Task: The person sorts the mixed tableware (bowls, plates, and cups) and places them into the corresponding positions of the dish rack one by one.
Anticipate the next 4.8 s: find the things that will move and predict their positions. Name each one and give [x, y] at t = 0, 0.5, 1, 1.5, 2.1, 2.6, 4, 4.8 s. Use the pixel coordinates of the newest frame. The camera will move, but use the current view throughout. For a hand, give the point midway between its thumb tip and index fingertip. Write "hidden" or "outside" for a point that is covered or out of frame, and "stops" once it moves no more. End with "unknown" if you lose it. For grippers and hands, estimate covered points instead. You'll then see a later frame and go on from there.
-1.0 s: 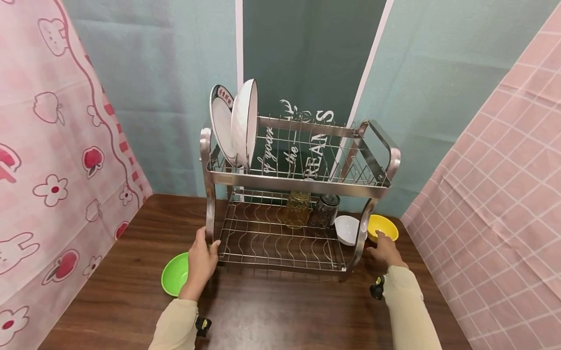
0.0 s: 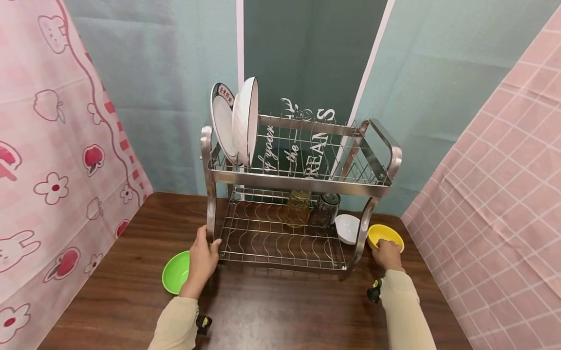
yellow bowl: [386, 238] [387, 235] [388, 232] [388, 231] [381, 244] [383, 260] [362, 279] [339, 263]
right hand: [385, 253] [389, 246] [389, 241] [388, 239] [391, 243] [394, 251] [381, 265] [364, 262]

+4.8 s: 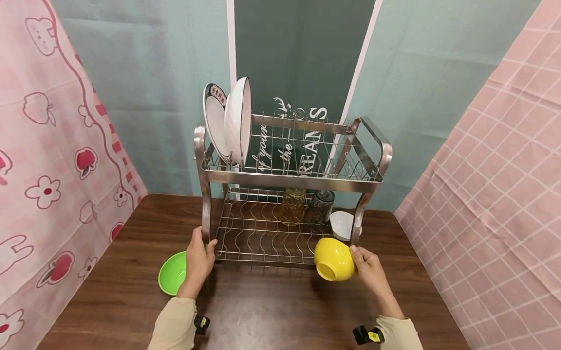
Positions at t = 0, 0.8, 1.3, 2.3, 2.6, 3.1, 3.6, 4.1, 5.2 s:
yellow bowl: [334, 260] [324, 241] [321, 239] stops
right hand: [358, 257] [340, 250] [338, 247] [332, 246] [332, 246] [330, 246] [333, 250] [332, 265] [348, 279]

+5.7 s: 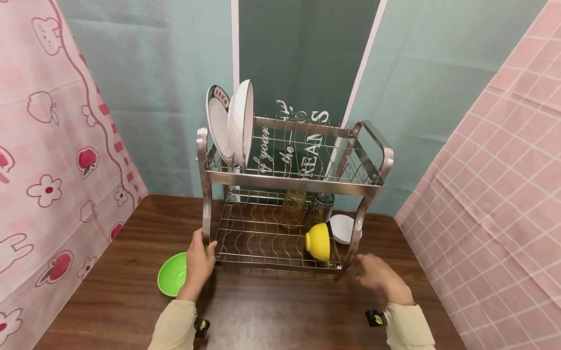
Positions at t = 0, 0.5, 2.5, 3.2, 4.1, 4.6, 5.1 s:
white bowl: [343, 228] [343, 228] hidden [357, 239] [362, 255] [364, 263] [368, 274]
right hand: [364, 276] [364, 261] unknown

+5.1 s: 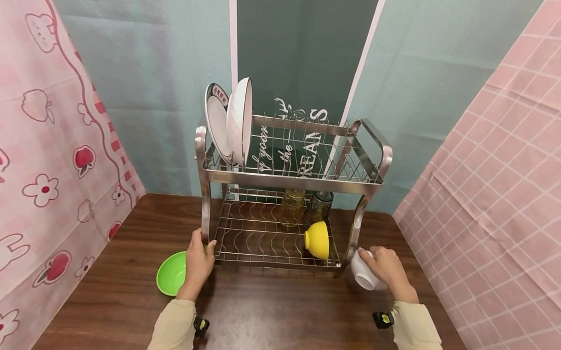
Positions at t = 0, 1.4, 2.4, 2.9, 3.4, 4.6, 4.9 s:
white bowl: [367, 271] [342, 264] [315, 244] [304, 238] [300, 238] [308, 239] [308, 239]
right hand: [371, 254] [354, 251] [332, 236] [318, 238] [313, 238] [324, 244] [323, 244]

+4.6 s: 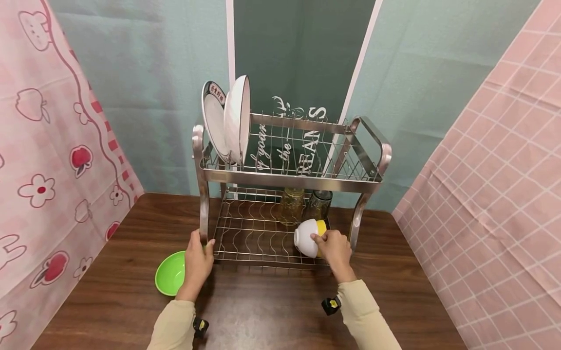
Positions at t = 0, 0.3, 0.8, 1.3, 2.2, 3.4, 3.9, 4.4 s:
left hand: [211, 239] [211, 239] [211, 239] [211, 240] [193, 251] [170, 261] unknown
right hand: [323, 243] [322, 243] [320, 244] [320, 246] [343, 239] [361, 238] stops

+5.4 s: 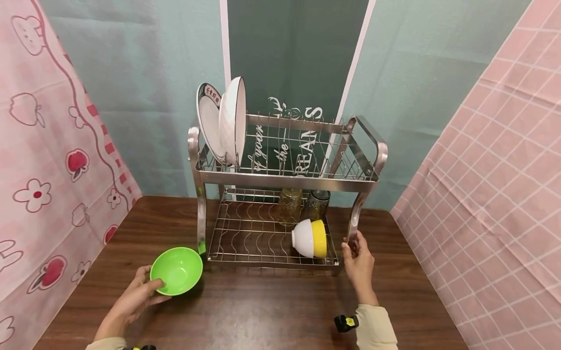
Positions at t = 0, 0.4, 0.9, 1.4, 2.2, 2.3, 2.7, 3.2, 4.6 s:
green bowl: [176, 271] [175, 269] [183, 270] [196, 272] [225, 264] [228, 262] [235, 254] [245, 247] [262, 241]
left hand: [162, 278] [161, 273] [167, 271] [182, 271] [217, 262] [220, 261] [228, 255] [239, 251] [262, 246]

